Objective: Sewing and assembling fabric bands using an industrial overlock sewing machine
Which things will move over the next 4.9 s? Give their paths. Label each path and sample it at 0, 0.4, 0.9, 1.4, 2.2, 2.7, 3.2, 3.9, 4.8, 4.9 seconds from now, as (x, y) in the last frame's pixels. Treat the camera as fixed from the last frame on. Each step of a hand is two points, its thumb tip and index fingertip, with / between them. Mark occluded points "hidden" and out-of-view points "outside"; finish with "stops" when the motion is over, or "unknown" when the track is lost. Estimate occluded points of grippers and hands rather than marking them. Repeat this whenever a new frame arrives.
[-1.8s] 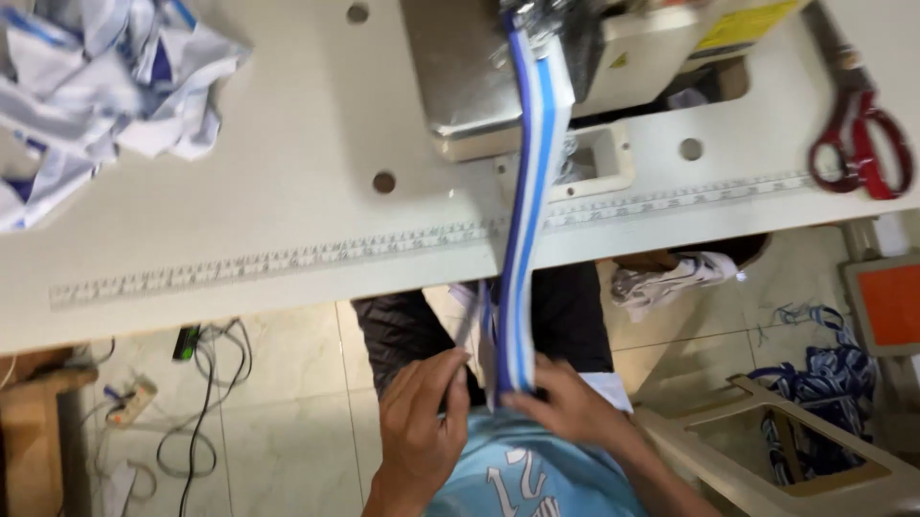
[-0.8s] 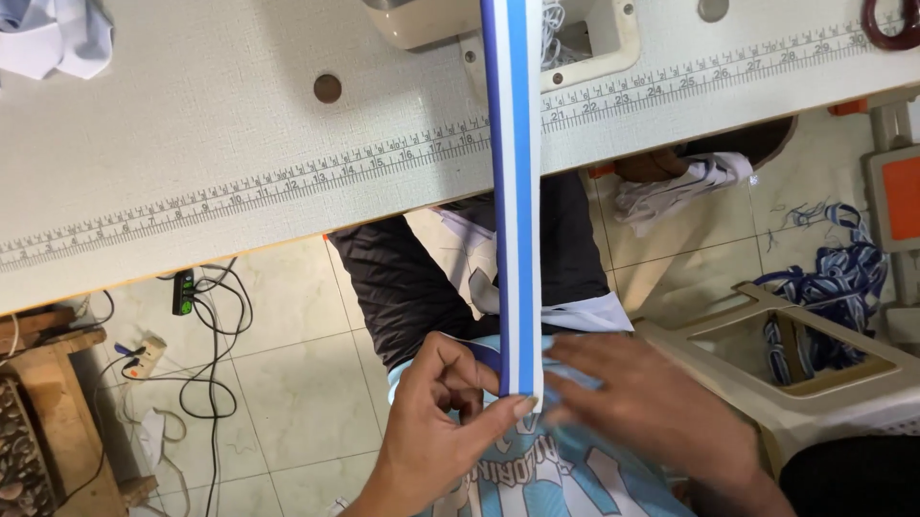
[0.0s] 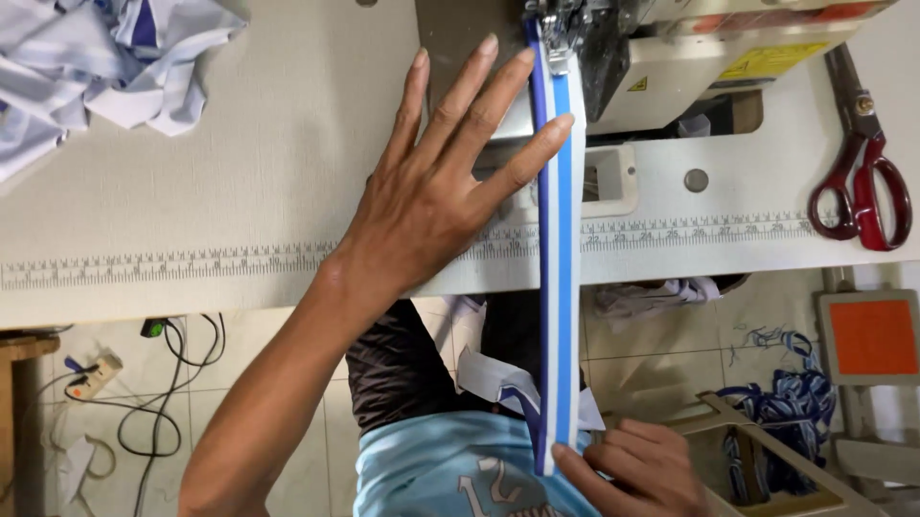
blue, white and purple striped fabric band: (559, 273) (557, 223) (554, 165) (549, 152) (541, 275) (541, 275) (565, 271) (558, 183) (560, 153) (556, 152)
left hand: (476, 133)/(566, 122) (495, 136)/(564, 124) (492, 147)/(564, 123) (446, 288)/(477, 259) (529, 436)/(500, 421) (537, 467)/(488, 448) (500, 273)/(519, 245) (484, 145)/(570, 131) (558, 280)/(510, 240) (553, 292)/(515, 272)
right hand: (569, 464)/(563, 449) (549, 409)/(540, 407) (561, 249)/(548, 249) (572, 200)/(566, 191) (504, 493)/(500, 470) (550, 447)/(550, 424) (562, 443)/(553, 432) (563, 299)/(547, 297) (593, 143)/(555, 138) (594, 137)/(556, 135)

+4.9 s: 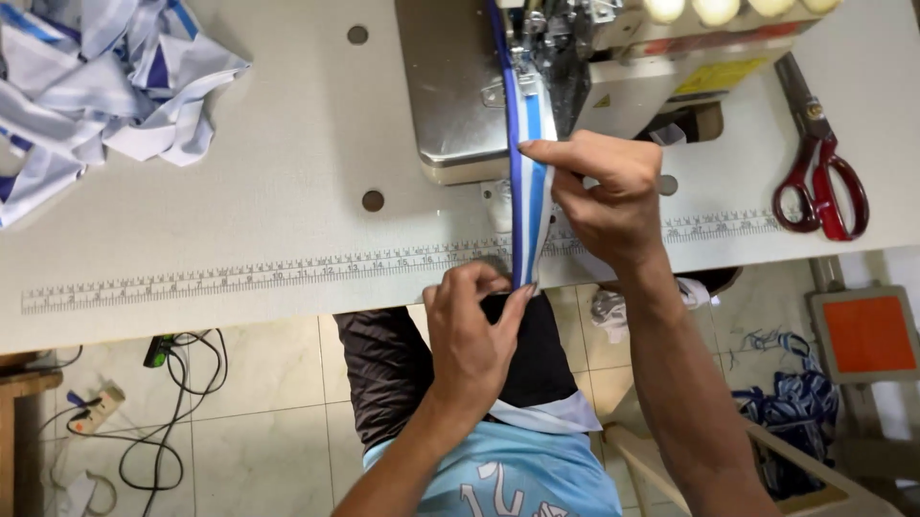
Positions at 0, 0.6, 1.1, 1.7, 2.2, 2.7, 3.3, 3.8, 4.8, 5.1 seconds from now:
blue, white and purple striped fabric band: (529, 165) (538, 210) (540, 214) (547, 217) (537, 166) (518, 88) (491, 34) hidden hidden hidden
blue, white and purple striped fabric band: (543, 416) (543, 416) (543, 416) (543, 416) (543, 416) (543, 416) (543, 416) (511, 408) (324, 432) (378, 410)
left hand: (535, 294)/(497, 276) (545, 345)/(492, 299) (554, 349)/(501, 295) (417, 195)/(532, 137) (483, 162)/(529, 134) (474, 150)/(514, 112) (447, 126)/(486, 97) (436, 395)/(443, 389) (237, 352)/(247, 393) (272, 336)/(301, 345)
right hand: (559, 149)/(524, 148) (597, 332)/(615, 334) (566, 361)/(586, 364) (567, 381)/(566, 389) (546, 287)/(541, 292) (533, 126)/(534, 129) (563, 201)/(561, 154) (553, 437)/(562, 419) (443, 420)/(443, 423) (495, 403)/(494, 411)

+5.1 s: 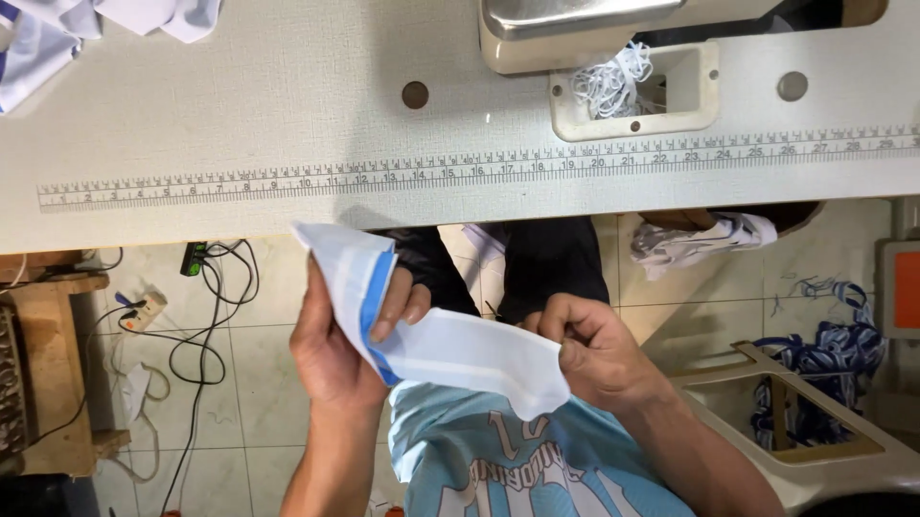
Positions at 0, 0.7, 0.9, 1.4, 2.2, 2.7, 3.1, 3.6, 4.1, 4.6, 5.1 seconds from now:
blue, white and purple striped fabric band: (431, 345) (542, 332) (534, 337) (260, 344) (542, 307) (612, 323) (600, 322) (613, 340) (602, 268) (616, 211) (634, 95)
left hand: (311, 253)/(345, 267) (520, 336)/(551, 306) (532, 326)/(540, 330) (270, 407)/(294, 390) (494, 299)/(495, 249) (633, 344)/(616, 313) (579, 324)/(573, 343) (616, 360)/(634, 335) (604, 236)/(608, 286) (614, 113)/(615, 130) outside
right hand: (562, 347)/(554, 353) (577, 349)/(560, 296) (547, 363)/(552, 328) (485, 350)/(466, 332) (619, 325)/(606, 286) (621, 319)/(648, 241) (595, 367)/(587, 291) (616, 357)/(609, 338) (591, 317)/(704, 221) (603, 274)/(701, 178) (604, 180)/(707, 77)

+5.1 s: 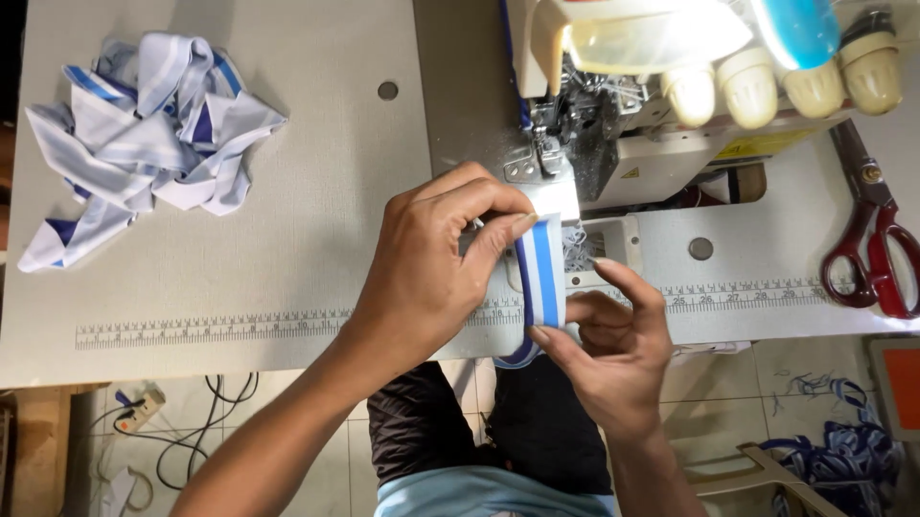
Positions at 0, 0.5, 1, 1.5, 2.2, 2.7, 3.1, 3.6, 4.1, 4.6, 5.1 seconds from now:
blue, white and purple striped fabric band: (542, 287) (546, 263) (556, 242) (549, 250) (560, 251) (558, 268) (566, 367) (558, 386) (575, 367) (574, 322) (570, 268)
left hand: (531, 220)/(533, 229) (522, 176)/(523, 106) (522, 145)/(512, 112) (536, 220)/(534, 193) (539, 235)/(539, 188) (444, 435)/(448, 418) (505, 494)/(499, 473) outside (518, 495)/(517, 502) (464, 228)/(575, 231) (494, 242)/(571, 229)
right hand: (537, 335)/(604, 264) (540, 296)/(603, 236) (547, 248)/(616, 196) (538, 273)/(602, 250) (548, 262)/(614, 241) (503, 383)/(521, 341) outside outside outside (563, 505)/outside (564, 366)/(556, 344)

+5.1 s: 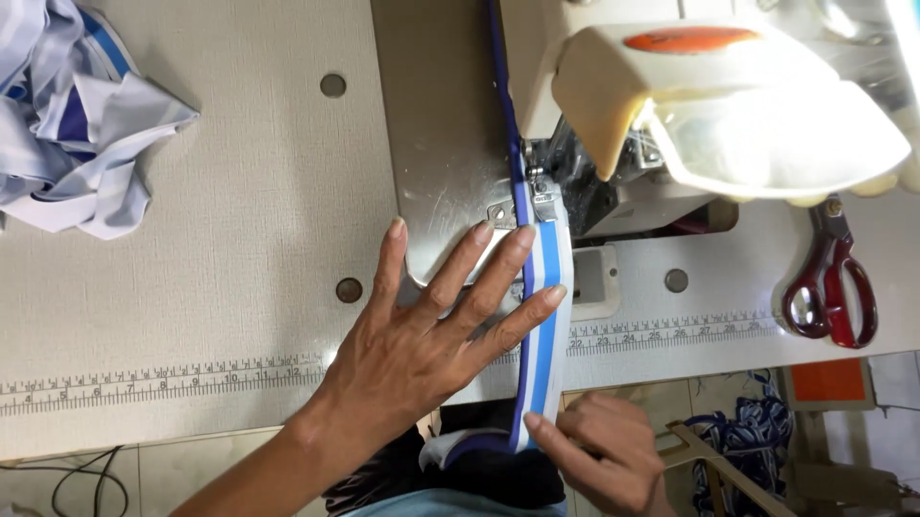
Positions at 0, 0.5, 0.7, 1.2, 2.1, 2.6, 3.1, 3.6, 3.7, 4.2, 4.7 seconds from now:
blue, white and purple striped fabric band: (545, 309) (549, 278) (529, 281) (523, 290) (539, 416) (545, 417) (545, 390) (545, 344) (545, 337) (550, 279) (558, 316)
left hand: (462, 285)/(558, 286) (424, 345)/(528, 312) (399, 448)/(435, 444) (418, 513)/(436, 496) outside outside (473, 360)/(530, 348) (432, 288)/(552, 284) (429, 288)/(551, 280) (442, 325)/(540, 303) (534, 458)/(503, 410)
right hand: (538, 420)/(531, 399) (583, 271)/(551, 262) (561, 322)/(578, 297) (474, 419)/(475, 404) outside outside outside (534, 509)/(531, 494) outside/(529, 457) (575, 303)/(543, 306) (560, 319)/(550, 299)

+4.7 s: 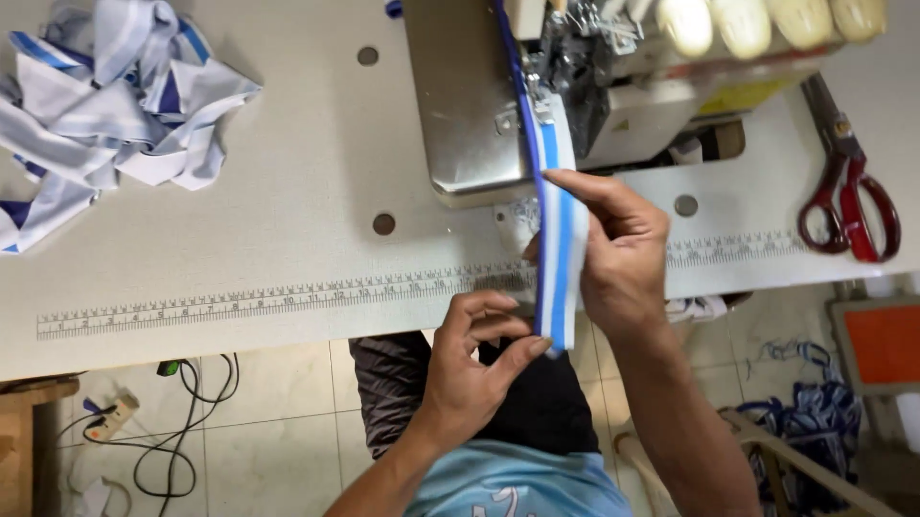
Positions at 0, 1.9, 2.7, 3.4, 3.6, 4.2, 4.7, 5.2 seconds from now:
blue, white and purple striped fabric band: (559, 208) hidden (617, 282) (561, 266) (553, 257) (546, 225) (544, 157) (539, 122)
right hand: (559, 204)/(549, 186) (840, 74)/outside (634, 374)/(758, 330) (595, 498)/(597, 486) (576, 458)/(567, 447) (547, 414)/(549, 401) (543, 236)/(548, 234) (561, 152)/(563, 152)

